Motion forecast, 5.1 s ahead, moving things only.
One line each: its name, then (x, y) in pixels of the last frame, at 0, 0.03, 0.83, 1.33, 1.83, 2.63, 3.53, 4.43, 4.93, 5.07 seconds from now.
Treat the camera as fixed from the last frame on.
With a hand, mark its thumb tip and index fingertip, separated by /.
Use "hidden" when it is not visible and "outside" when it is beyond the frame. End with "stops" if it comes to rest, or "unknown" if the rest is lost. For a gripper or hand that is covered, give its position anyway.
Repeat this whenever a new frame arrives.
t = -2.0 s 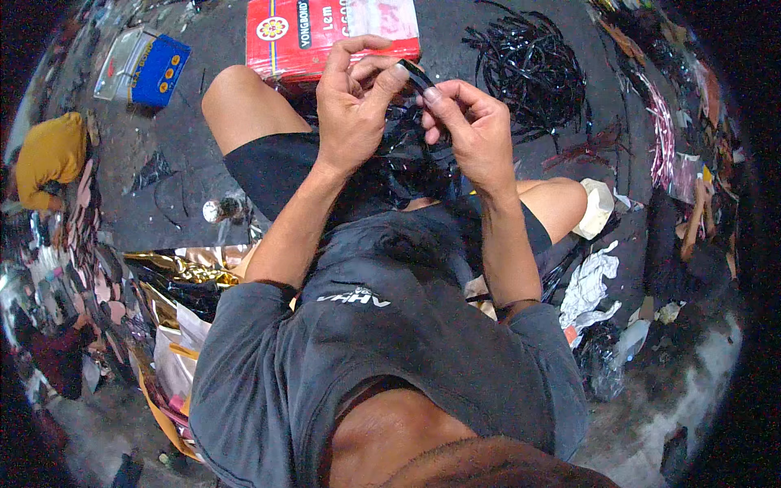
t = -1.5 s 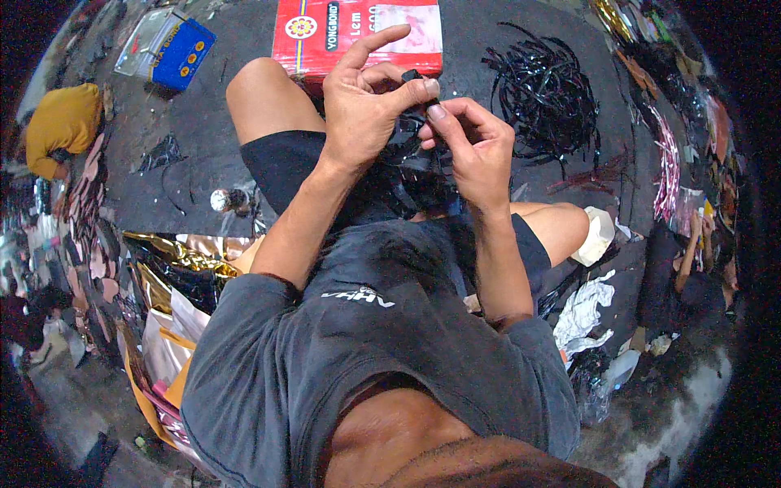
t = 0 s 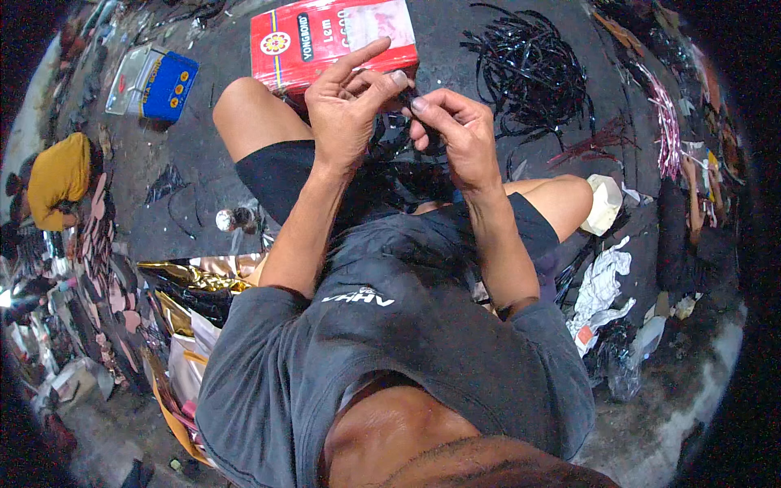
glossy black strip: hidden hidden hidden (414, 129) (473, 83) (418, 83) (479, 65) (488, 83) (510, 118) (461, 137)
left hand: (399, 77)/(384, 39) (398, 79)/(385, 41) (342, 103)/(338, 88) (399, 135)/(397, 110) (426, 114)/(430, 85) (396, 84)/(395, 60) (437, 118)/(431, 91) (471, 100)/(476, 98) (448, 162)/(465, 91) (448, 132)/(471, 58)
right hand: (416, 103)/(406, 114) (416, 105)/(406, 115) (538, 57)/(538, 56) (421, 154)/(425, 151) (523, 81)/(522, 66) (437, 115)/(443, 87) (566, 70)/(545, 57) (534, 47)/(521, 48) (520, 84)/(515, 88) (465, 116)/(467, 119)

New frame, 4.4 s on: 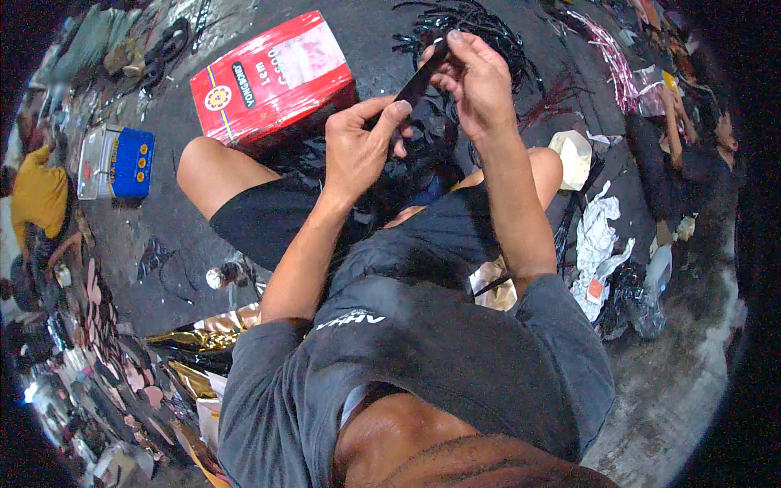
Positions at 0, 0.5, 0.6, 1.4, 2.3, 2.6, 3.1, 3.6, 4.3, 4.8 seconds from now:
glossy black strip: (419, 83) (450, 110) (406, 145) (258, 75) (265, 80) (264, 81) (260, 83) (262, 84) (270, 78) (273, 81)
left hand: (406, 105)/(412, 102) (405, 171)/(398, 99) (394, 144)/(390, 66) (151, 137)/(156, 141) (321, 54)/(318, 47) (321, 56)/(320, 50) (321, 55)/(317, 51) (318, 51)/(315, 50) (332, 43)/(330, 41) (332, 45)/(331, 42)
right hand: (452, 33)/(440, 39) (449, 73)/(446, 80) (404, 123)/(408, 125) (378, 41)/(377, 50) (325, 48)/(327, 41) (331, 52)/(330, 44) (331, 48)/(331, 40) (332, 48)/(336, 42) (337, 26)/(340, 40) (348, 34)/(354, 39)

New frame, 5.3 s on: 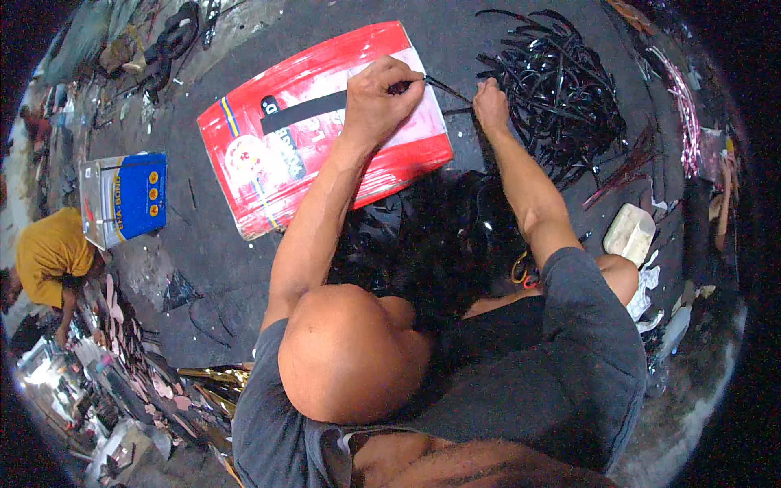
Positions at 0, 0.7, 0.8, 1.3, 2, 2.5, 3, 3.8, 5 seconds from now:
glossy black strip: (337, 102) (447, 93) (445, 92) (450, 92) hidden hidden hidden hidden hidden
glossy black strip: hidden hidden hidden hidden hidden (497, 244) (494, 192) (408, 219) (301, 120)
left hand: (419, 82)/(419, 77) (422, 83)/(422, 78) (421, 82)/(420, 76) (416, 94)/(428, 81) (439, 105)/(442, 90) (480, 247)/(486, 235) (429, 218)/(432, 140) (420, 247)/(436, 209) (401, 86)/(394, 75)
right hand: (478, 83)/(485, 92) (465, 81)/(467, 86) (466, 81)/(468, 86) (472, 78)/(481, 85) (503, 151)/(492, 117) (517, 272)/(525, 249) (584, 228)/(571, 212) (386, 249)/(362, 146) (405, 80)/(406, 66)

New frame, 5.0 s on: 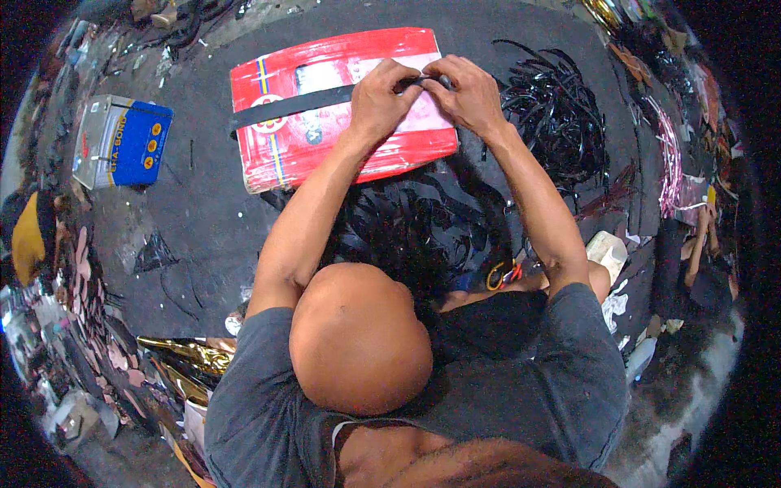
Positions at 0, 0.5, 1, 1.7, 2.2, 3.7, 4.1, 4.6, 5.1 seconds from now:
glossy black strip: (327, 98) (325, 98) (327, 98) (325, 99) (332, 98) (355, 88) (352, 87) (451, 97) (452, 102)
left hand: (423, 87)/(418, 78) (418, 94)/(416, 83) (420, 91)/(416, 83) (412, 85)/(406, 82) (422, 85)/(420, 82) (437, 85)/(435, 82) (434, 83)/(432, 80) (438, 86)/(437, 82) (432, 94)/(444, 85)
right hand: (428, 83)/(430, 71) (436, 93)/(432, 79) (435, 90)/(434, 79) (430, 85)/(431, 77) (446, 77)/(448, 75) (485, 102)/(489, 107) (443, 53)/(442, 59) (463, 96)/(465, 101) (470, 101)/(476, 104)

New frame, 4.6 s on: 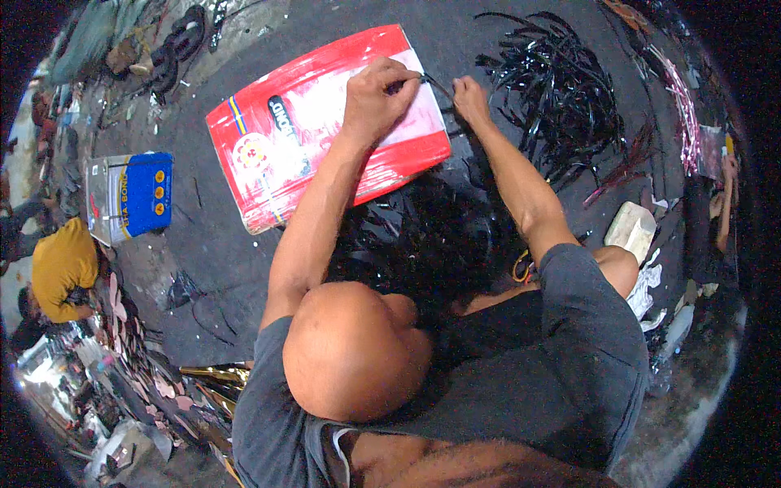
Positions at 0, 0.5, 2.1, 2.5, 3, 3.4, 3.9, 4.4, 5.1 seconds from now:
glossy black strip: hidden hidden (568, 160) (639, 158) (671, 176) (659, 158) (485, 90) (298, 115) (310, 120)
left hand: (416, 82)/(415, 78) (412, 93)/(423, 80) (420, 235)/(406, 236) (411, 264)/(400, 259) (642, 206)/(661, 119) (458, 310)/(466, 270) (433, 116)/(438, 96) (182, 180)/(183, 185) (402, 88)/(396, 74)
right hand: (455, 80)/(458, 85) (464, 84)/(471, 86) (598, 141)/(584, 141) unknown

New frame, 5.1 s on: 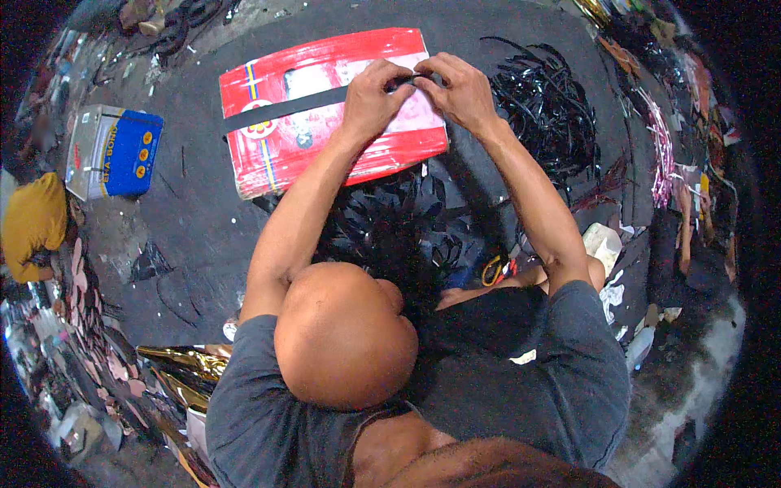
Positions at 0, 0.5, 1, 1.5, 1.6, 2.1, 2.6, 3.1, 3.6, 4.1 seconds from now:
glossy black strip: (320, 99) (316, 99) (316, 99) (317, 99) (319, 99) (326, 99) (327, 96) (323, 96) (346, 87) (435, 93)
left hand: (411, 86)/(408, 73) (411, 87)/(408, 78) (406, 83)/(403, 79) (408, 82)/(406, 79) (410, 82)/(408, 80) (417, 82)/(416, 79) (420, 82)/(420, 77) stops
right hand: (418, 80)/(423, 68) (426, 88)/(422, 74) (421, 80)/(423, 72) (424, 70)/(433, 76) (426, 70)/(433, 78) (446, 57)/(445, 70) (429, 64)/(435, 68) (444, 87)/(448, 92) (462, 66)/(461, 71) (445, 84)/(444, 90)

